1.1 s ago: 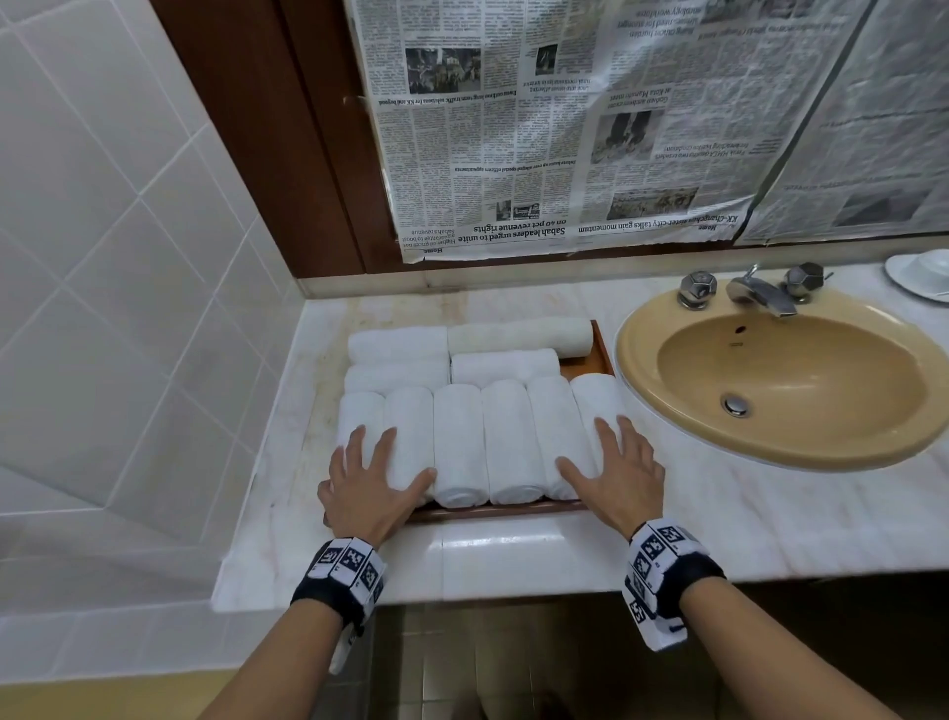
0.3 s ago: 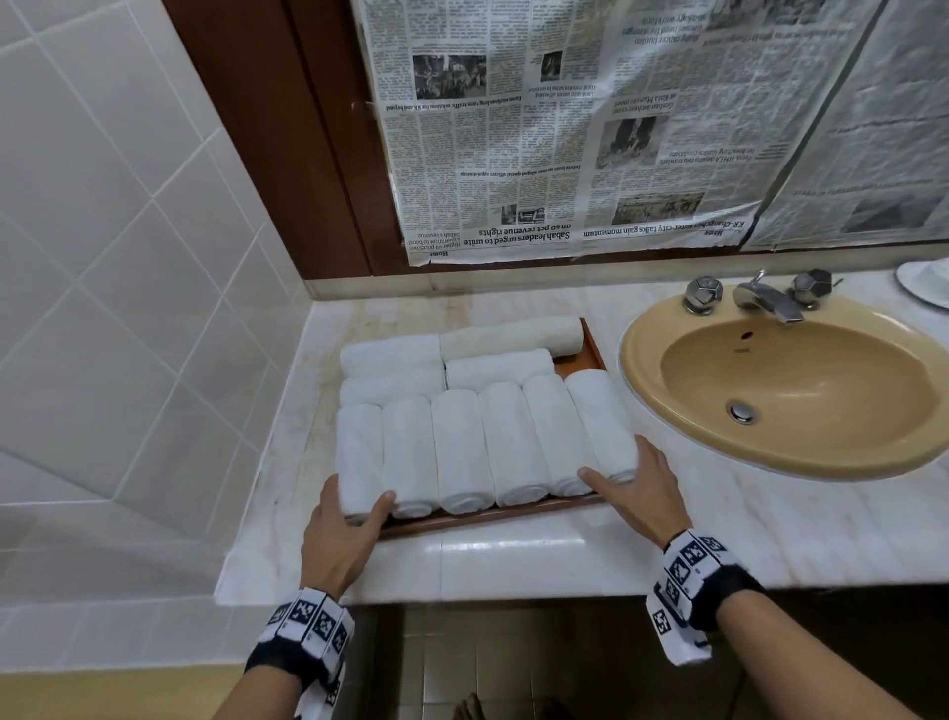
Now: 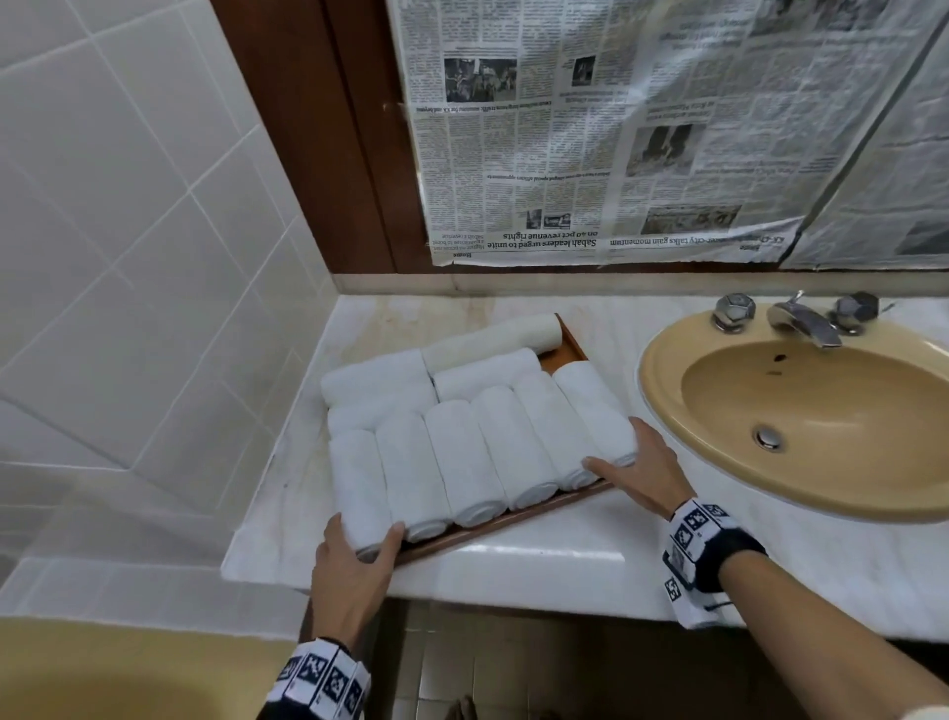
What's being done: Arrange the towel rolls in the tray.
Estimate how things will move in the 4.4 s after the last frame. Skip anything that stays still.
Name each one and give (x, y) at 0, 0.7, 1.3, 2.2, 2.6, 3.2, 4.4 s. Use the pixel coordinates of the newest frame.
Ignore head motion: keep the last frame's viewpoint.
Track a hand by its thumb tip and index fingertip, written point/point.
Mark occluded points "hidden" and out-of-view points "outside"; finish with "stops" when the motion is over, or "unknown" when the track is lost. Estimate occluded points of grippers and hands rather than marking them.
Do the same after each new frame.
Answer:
wooden tray of rolled white towels: (470, 428) (454, 429) (443, 430) (423, 410) (414, 400) (405, 396) (389, 378)
left hand: (401, 525)/(346, 517) (397, 606)/(362, 551) (392, 591)/(341, 513) (463, 573)/(403, 525) (450, 544)/(392, 518) (435, 512)/(362, 503) (426, 485)/(330, 486)
right hand: (584, 460)/(624, 423) (551, 464)/(598, 433) (463, 515)/(538, 478) (484, 463)/(525, 410) (482, 449)/(509, 396) (460, 518)/(491, 426) (460, 501)/(479, 432)

